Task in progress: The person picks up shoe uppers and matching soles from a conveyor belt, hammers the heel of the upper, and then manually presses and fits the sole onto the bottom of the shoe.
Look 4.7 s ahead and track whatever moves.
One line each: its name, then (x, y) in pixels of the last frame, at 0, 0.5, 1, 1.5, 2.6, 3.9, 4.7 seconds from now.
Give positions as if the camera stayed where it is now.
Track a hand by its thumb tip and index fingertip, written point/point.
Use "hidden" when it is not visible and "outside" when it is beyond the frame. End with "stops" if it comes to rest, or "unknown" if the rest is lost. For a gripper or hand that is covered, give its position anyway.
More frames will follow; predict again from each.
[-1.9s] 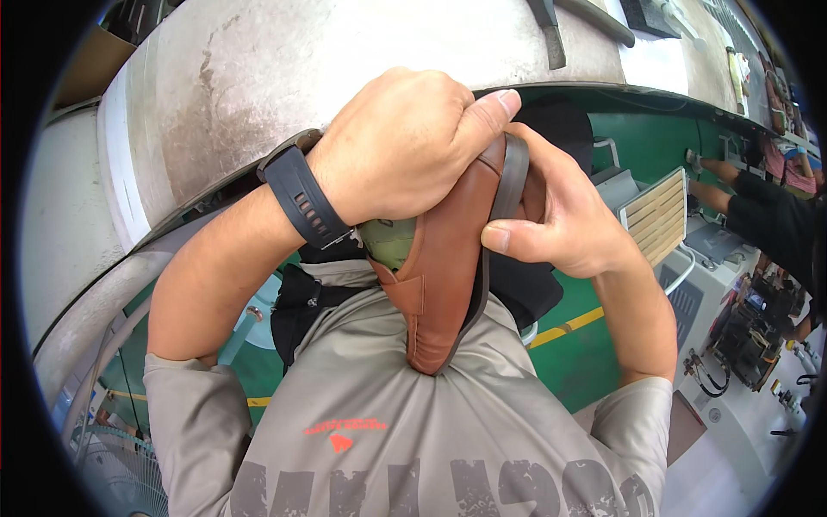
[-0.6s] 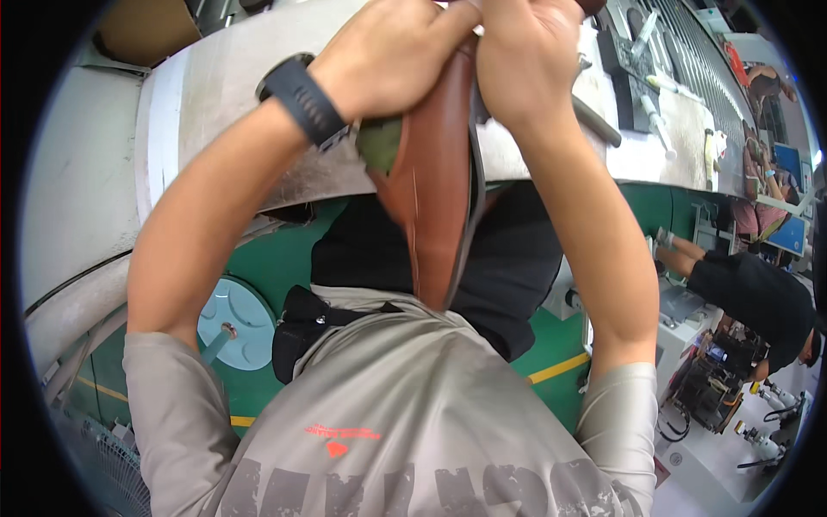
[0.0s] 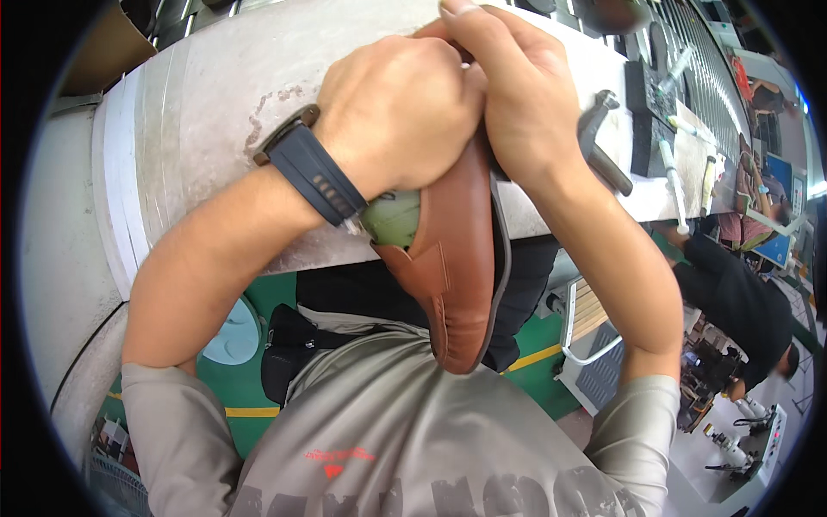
brown loafer with sole attached: (452, 226) (436, 232) (442, 264) (437, 261) (434, 299) (432, 313) (705, 230)
left hand: (462, 71)/(433, 93) (466, 88)/(478, 63) (493, 128)/(462, 140) (487, 138)/(482, 140) (505, 185)/(447, 190) (475, 191)/(444, 200) (575, 346)/(788, 151)
right hand: (454, 1)/(415, 45) (493, 314)/(491, 237) (471, 346)/(429, 259) (473, 327)/(413, 263) (486, 283)/(410, 266) (502, 222)/(491, 258) (748, 312)/(639, 264)

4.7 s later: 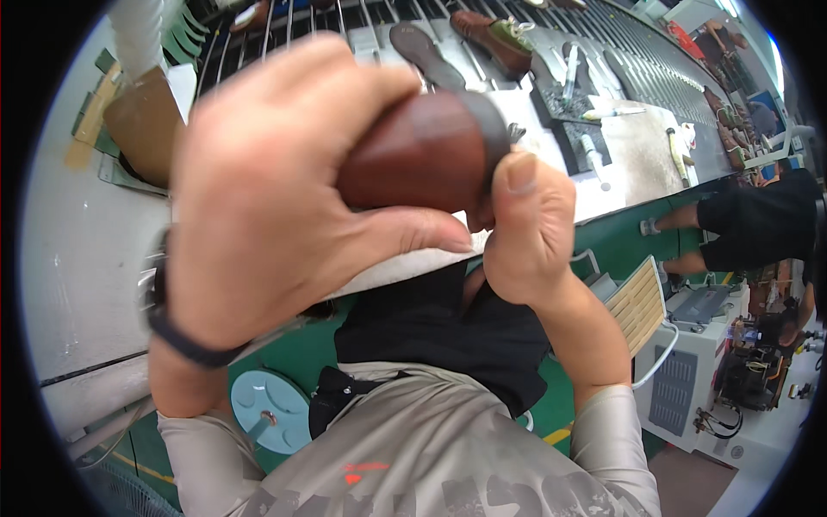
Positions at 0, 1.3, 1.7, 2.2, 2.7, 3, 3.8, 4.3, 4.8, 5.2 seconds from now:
brown loafer with sole attached: (424, 153) (421, 251) (398, 228) (406, 195) (414, 275) (417, 287) (470, 125) (454, 39) stops
clear glue syringe: (593, 158) (593, 158) (593, 158) (593, 158) (593, 158) (593, 158) (593, 158) (593, 158) (599, 157) (617, 152)
left hand: (429, 257)/(411, 88) (451, 321)/(469, 311) (426, 286)/(448, 274) (427, 269)/(446, 256) (418, 241)/(379, 172) (435, 273)/(384, 177) (396, 130)/(410, 129) (448, 206)/(448, 176) (452, 202)/(452, 182) (447, 202)/(448, 183)
right hand: (504, 162)/(467, 202) (489, 272)/(499, 298) (452, 248)/(462, 272) (452, 305)/(473, 232) (432, 342)/(452, 289) (418, 342)/(427, 292) (506, 151)/(493, 133) (479, 58)/(498, 55) (606, 183)/(607, 182) (633, 167)/(628, 156)

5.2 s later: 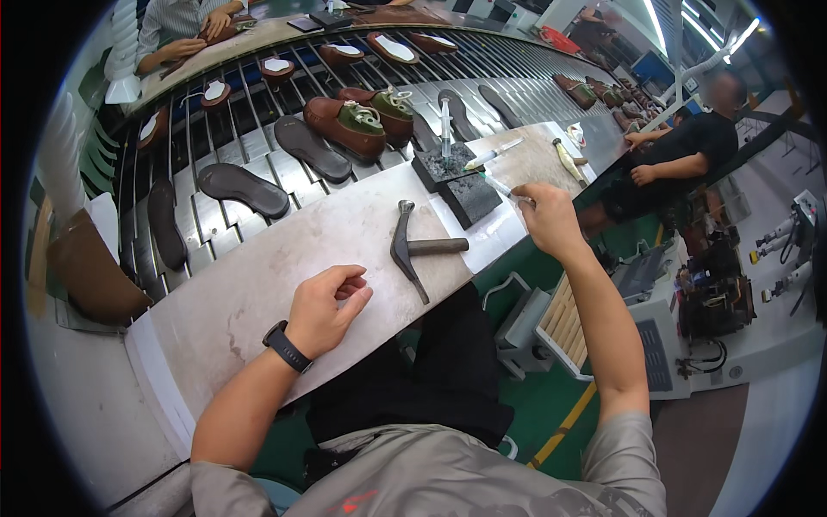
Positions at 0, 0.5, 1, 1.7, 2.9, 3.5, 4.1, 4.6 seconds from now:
brown shoe upper on green last: (433, 41) (433, 41) (433, 41) (433, 41) (308, 366) (388, 412) (408, 379) (424, 394)
dark rubber sole: (499, 106) (499, 106) (503, 110) (441, 53) (360, 426) (334, 293) stops
cobbler's hammer: (415, 248) (415, 248) (415, 248) (415, 248) (415, 248) (415, 248) (498, 349) (604, 372)
left hand: (364, 291)/(361, 273) (362, 294)/(359, 275) (364, 319)/(362, 310) (369, 305)/(357, 313) (282, 382)/(263, 356) (372, 394)/(380, 366) (433, 318)/(440, 332) (447, 317)/(456, 345)
right hand: (525, 201)/(518, 192) (517, 195)/(513, 183) (502, 121)/(523, 109) (444, 59)/(453, 46) (385, 451)/(362, 381) (380, 246)/(394, 221) (488, 351)/(482, 352) (564, 366)/(538, 365)

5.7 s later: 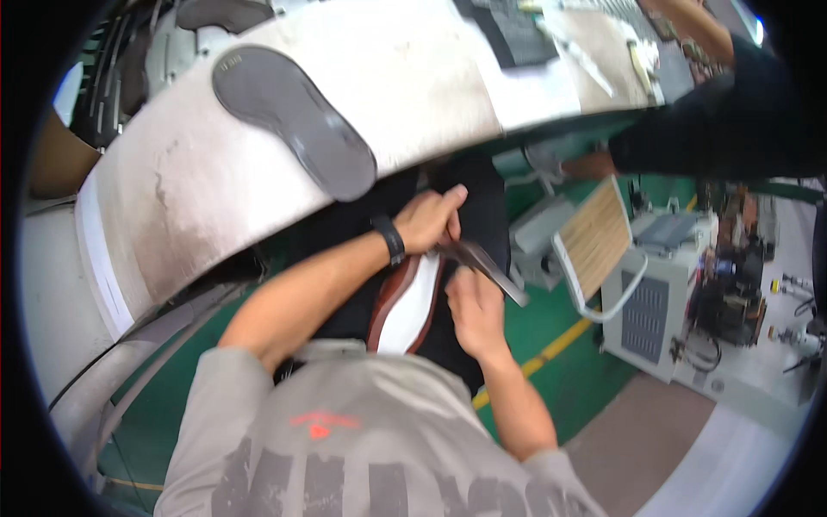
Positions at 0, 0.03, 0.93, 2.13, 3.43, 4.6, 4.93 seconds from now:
brown shoe upper on green last: (407, 300) (411, 297) (412, 276) (414, 284) (345, 291) (385, 254) (259, 236)
dark rubber sole: (295, 120) (295, 120) (295, 120) (295, 120) (295, 120) (295, 120) (283, 105)
cobbler's hammer: (481, 266) (489, 263) (507, 268) (543, 263) (481, 78) stops
left hand: (465, 180)/(455, 232) (464, 177)/(455, 230) (451, 188)/(453, 210) (449, 221)/(449, 238) (401, 264)/(375, 242) (378, 347)/(404, 321) (127, 464)/(91, 250)
right hand: (486, 272)/(471, 272) (480, 266)/(463, 277) (489, 270)/(484, 267) (544, 301)/(525, 298) outside (432, 205)/(438, 203) (321, 186)/(326, 108)

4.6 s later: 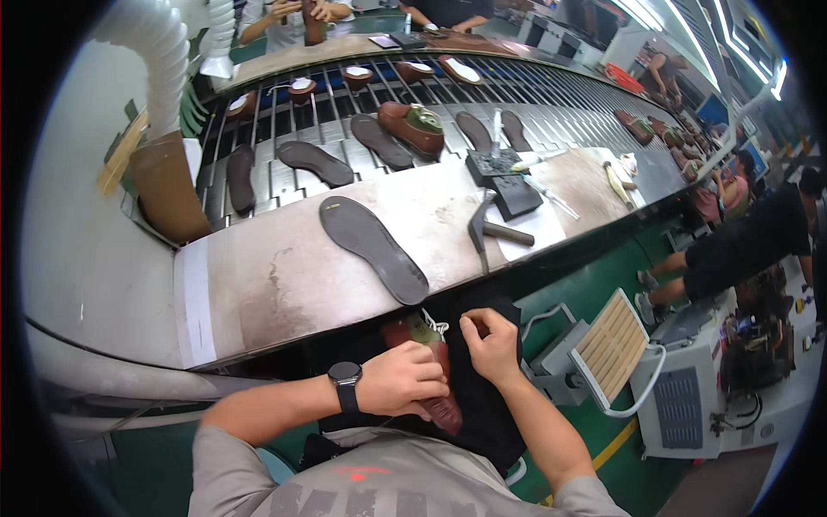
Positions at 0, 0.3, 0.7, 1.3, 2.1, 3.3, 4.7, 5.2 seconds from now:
brown shoe upper on green last: (426, 368) (317, 337) (289, 243) (316, 247) (331, 203) (355, 225) (418, 203) (421, 196)
dark rubber sole: (375, 248) (368, 244) (405, 251) (474, 306) (381, 270) (377, 259) (441, 211) (440, 203)
left hand: (420, 418)/(442, 394) (280, 349)/(286, 267) (255, 213)/(248, 204) (306, 191)/(307, 161) (301, 208)/(374, 185) (365, 253)/(400, 209) (438, 251)/(409, 163) (435, 232)/(416, 162)
right hand: (462, 319)/(466, 318) (388, 300)/(395, 250) (445, 302)/(452, 282) (476, 320)/(473, 303) (378, 298)/(363, 289) (381, 302)/(367, 289) (435, 249)/(421, 233) (442, 251)/(426, 235)

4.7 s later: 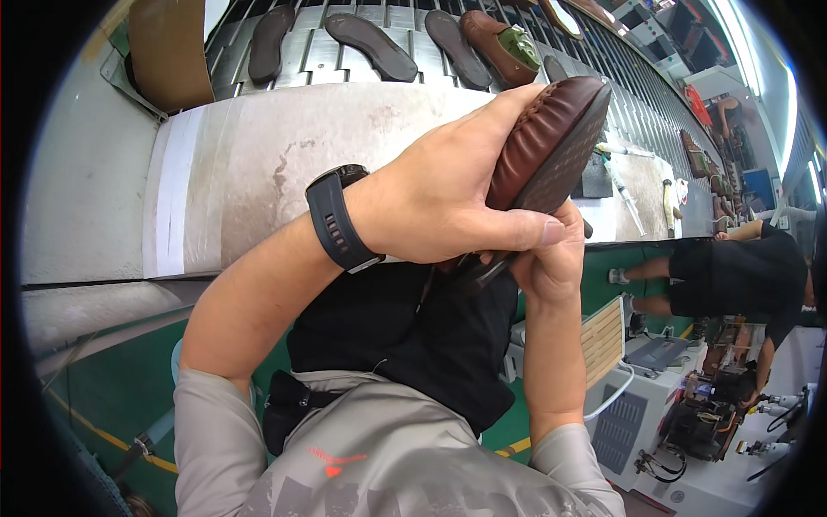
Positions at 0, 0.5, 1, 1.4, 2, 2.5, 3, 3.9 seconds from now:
brown shoe upper on green last: (532, 155) (544, 151) (555, 190) (548, 236) (361, 240) (354, 258) (370, 261) (410, 211)
dark rubber sole: (558, 181) (567, 174) (596, 201) (598, 259) (374, 292) (342, 307) (359, 310) (413, 259)
left hand: (547, 236)/(543, 100) (567, 220)/(556, 106) (572, 248)/(554, 147) (564, 317)/(562, 175) (266, 273)/(378, 190) (211, 336)/(278, 264) (231, 360)/(296, 284) (374, 311)/(362, 257)
right hand: (529, 222)/(509, 188) (535, 228)/(515, 195) (524, 254)/(518, 208) (515, 290)/(504, 240) (411, 316)/(422, 290) (377, 303)/(417, 295) (383, 304)/(426, 295) (420, 254)/(468, 228)

